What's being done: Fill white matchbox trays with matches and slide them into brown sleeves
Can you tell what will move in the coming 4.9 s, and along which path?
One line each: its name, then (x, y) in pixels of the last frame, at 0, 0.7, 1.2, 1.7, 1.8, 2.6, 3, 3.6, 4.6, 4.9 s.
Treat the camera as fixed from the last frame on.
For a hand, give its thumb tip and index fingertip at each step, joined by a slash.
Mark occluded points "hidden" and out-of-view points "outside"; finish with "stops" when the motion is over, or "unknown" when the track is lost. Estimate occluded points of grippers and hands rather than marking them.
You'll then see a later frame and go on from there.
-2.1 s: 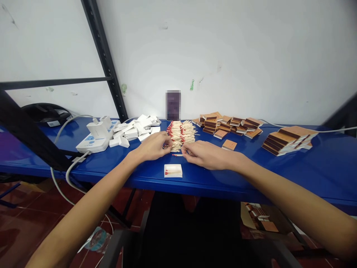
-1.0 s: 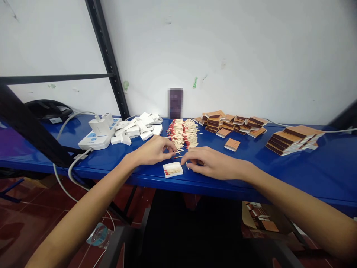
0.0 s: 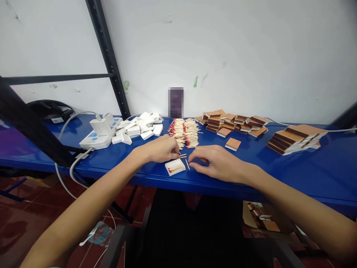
red-tipped match: (187, 165) (187, 165) (187, 163) (190, 156) (190, 156) hidden hidden hidden hidden hidden
left hand: (178, 156)/(176, 161) (169, 156)/(168, 157) (173, 157)/(170, 159) (170, 163)/(167, 166) (170, 169)/(167, 171) (176, 166)/(172, 167) (183, 170)/(172, 169) (179, 172)/(180, 167) (178, 172)/(180, 165) (178, 171)/(180, 160)
right hand: (191, 166)/(189, 166) (192, 168)/(187, 167) (192, 167)/(189, 171) (194, 160)/(194, 162) (194, 158)/(195, 160) (197, 148)/(194, 149) (197, 149)/(194, 149) (197, 148)/(194, 149) (196, 149)/(192, 150) (194, 151)/(195, 153)

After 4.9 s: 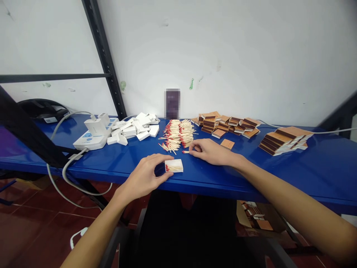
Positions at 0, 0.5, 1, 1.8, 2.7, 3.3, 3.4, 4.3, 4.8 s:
left hand: (172, 172)/(175, 161) (171, 170)/(170, 163) (171, 169)/(173, 163) (169, 170)/(172, 165) (169, 169)/(173, 162) (169, 170)/(173, 163) (170, 170)/(173, 163) (169, 170)/(174, 162) (170, 170)/(173, 153)
right hand: (189, 152)/(190, 154) (191, 154)/(192, 156) (187, 156)/(190, 160) (196, 148)/(192, 146) (191, 148)/(189, 149) (191, 149)/(189, 150) (191, 149)/(190, 150) (191, 150)/(191, 152) (184, 156)/(188, 159)

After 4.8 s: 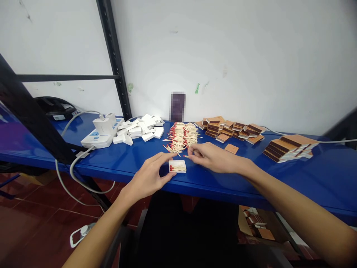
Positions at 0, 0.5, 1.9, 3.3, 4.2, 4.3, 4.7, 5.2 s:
red-tipped match: hidden hidden hidden (195, 150) (189, 157) (184, 159) hidden hidden
left hand: (174, 172)/(178, 155) (177, 174)/(178, 167) (177, 175)/(179, 170) (175, 172)/(178, 168) (172, 170)/(178, 157) (172, 169)/(177, 155) (176, 174)/(178, 166) (174, 170)/(178, 165)
right hand: (189, 158)/(192, 161) (191, 150)/(193, 153) (199, 152)/(199, 153) (200, 150)/(199, 151) (194, 157)/(196, 160) (189, 160)/(193, 163) (179, 162)/(182, 164) (201, 151)/(196, 149)

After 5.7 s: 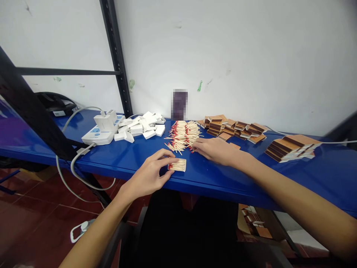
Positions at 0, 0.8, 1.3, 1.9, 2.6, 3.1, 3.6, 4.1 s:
left hand: (173, 169)/(182, 162) (178, 174)/(181, 157) (174, 165)/(175, 151) (168, 146)/(170, 144) (168, 146)/(169, 148) (170, 151)/(171, 152) (173, 156)/(173, 156) (168, 149)/(173, 147)
right hand: (196, 149)/(196, 152) (188, 153)/(187, 156) (182, 166)/(180, 166) (182, 153)/(185, 157) (184, 163)/(187, 167) (185, 150)/(186, 154) (182, 152)/(183, 156) (183, 152)/(183, 155)

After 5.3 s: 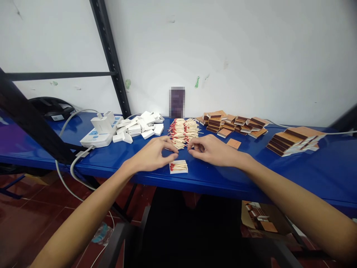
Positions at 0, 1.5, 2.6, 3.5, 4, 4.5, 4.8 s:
red-tipped match: hidden hidden hidden (181, 152) (178, 159) hidden hidden
left hand: (177, 154)/(178, 154) (170, 147)/(171, 147) (178, 161)/(178, 161) (168, 150)/(167, 152) (165, 151)/(164, 153) (174, 153)/(170, 157) (173, 147)/(175, 145)
right hand: (191, 152)/(190, 154) (184, 155)/(187, 158) (184, 149)/(187, 153) (186, 151)/(189, 155) (186, 160)/(189, 163) (198, 147)/(199, 147) (194, 146)/(196, 149)

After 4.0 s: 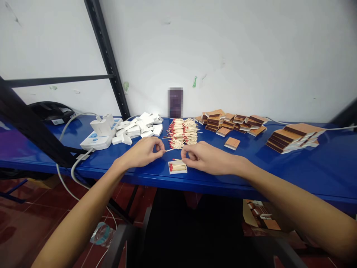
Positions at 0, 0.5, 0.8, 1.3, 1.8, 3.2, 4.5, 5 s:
left hand: (164, 152)/(163, 154) (173, 154)/(169, 158) (172, 148)/(174, 146) (174, 146)/(175, 147) (178, 163)/(176, 164) (177, 146)/(174, 149) (177, 150)/(175, 152) (180, 158)/(177, 159)
right hand: (185, 161)/(188, 163) (197, 147)/(198, 147) (193, 147)/(196, 149) (195, 155)/(199, 158) (192, 156)/(193, 158) (186, 174)/(185, 166) (189, 169)/(189, 160) (190, 171)/(188, 162)

